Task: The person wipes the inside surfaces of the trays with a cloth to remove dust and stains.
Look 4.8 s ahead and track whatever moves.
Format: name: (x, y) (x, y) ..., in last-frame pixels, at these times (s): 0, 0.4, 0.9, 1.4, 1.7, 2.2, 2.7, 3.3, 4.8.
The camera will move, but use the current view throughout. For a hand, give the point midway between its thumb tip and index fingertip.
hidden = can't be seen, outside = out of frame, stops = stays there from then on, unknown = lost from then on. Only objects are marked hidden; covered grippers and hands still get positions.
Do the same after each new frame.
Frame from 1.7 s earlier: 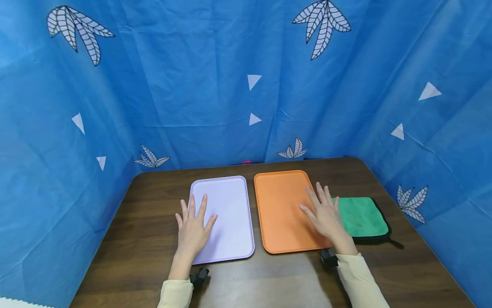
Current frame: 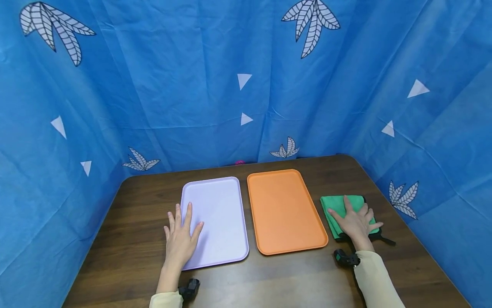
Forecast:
green cloth with black trim: (350, 216) (345, 216) (342, 217) (341, 216) (342, 212) (339, 207) (332, 207) (332, 209) (321, 176)
left hand: (195, 215) (192, 215) (188, 216) (195, 214) (214, 202) (247, 198) (254, 202) (254, 201) (242, 192)
right hand: (340, 204) (337, 205) (335, 207) (338, 207) (339, 202) (337, 196) (329, 195) (328, 196) (320, 162)

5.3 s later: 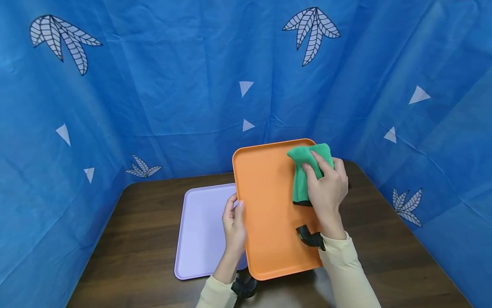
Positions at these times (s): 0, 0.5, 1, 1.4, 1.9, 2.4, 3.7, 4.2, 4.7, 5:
green cloth with black trim: (313, 174) (309, 173) (299, 174) (279, 177) (266, 180) (265, 179) (302, 177) (301, 177) (293, 179) (285, 181)
orange plastic tray: (283, 208) (286, 211) (289, 213) (291, 214) (292, 214) (290, 215) (279, 211) stops
right hand: (310, 157) (306, 155) (294, 157) (272, 160) (256, 165) (255, 164) (297, 159) (297, 161) (289, 161) (278, 164)

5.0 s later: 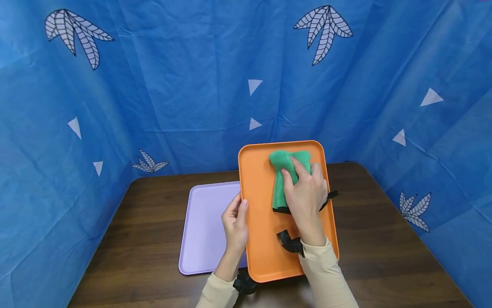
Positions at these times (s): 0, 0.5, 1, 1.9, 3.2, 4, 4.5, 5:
green cloth with black trim: (293, 181) (273, 186) (267, 189) (274, 188) (309, 186) (293, 188) (276, 189) (264, 194)
right hand: (286, 163) (265, 170) (258, 174) (264, 172) (306, 168) (287, 170) (269, 173) (254, 179)

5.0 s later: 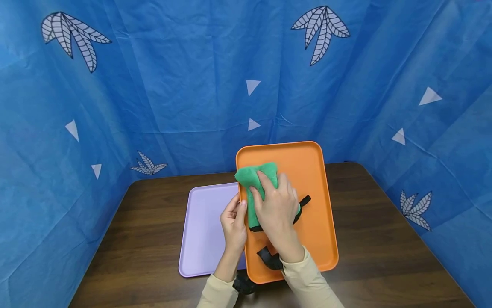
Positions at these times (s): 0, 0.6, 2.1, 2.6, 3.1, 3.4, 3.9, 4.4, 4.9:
green cloth with black trim: (263, 195) (256, 197) (291, 193) (305, 192) (299, 193) (291, 194) (273, 198) (258, 203) (256, 204)
right hand: (253, 180) (244, 182) (284, 175) (301, 175) (296, 176) (286, 177) (266, 181) (247, 189) (245, 191)

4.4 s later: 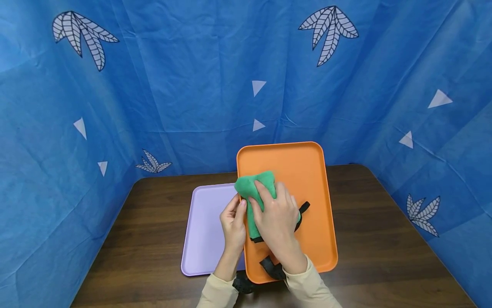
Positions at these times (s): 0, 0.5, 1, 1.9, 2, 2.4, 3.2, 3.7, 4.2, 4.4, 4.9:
green cloth with black trim: (262, 204) (261, 205) (262, 205) (288, 203) (292, 203) (306, 202) (293, 203) (276, 207) (264, 212) stops
right hand: (252, 190) (249, 191) (251, 192) (280, 187) (285, 187) (302, 185) (288, 187) (267, 192) (253, 198) stops

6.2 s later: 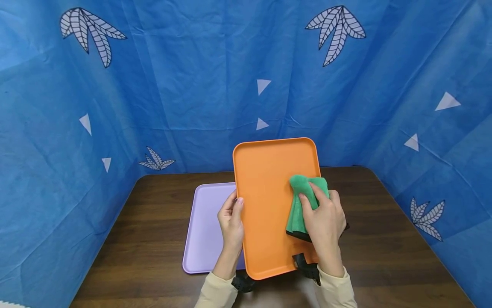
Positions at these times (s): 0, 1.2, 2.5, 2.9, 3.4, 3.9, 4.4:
green cloth with black trim: (309, 207) (274, 214) (268, 218) (281, 216) (309, 216) (302, 217) (278, 222)
right hand: (306, 190) (264, 198) (256, 204) (272, 201) (305, 199) (298, 201) (269, 207)

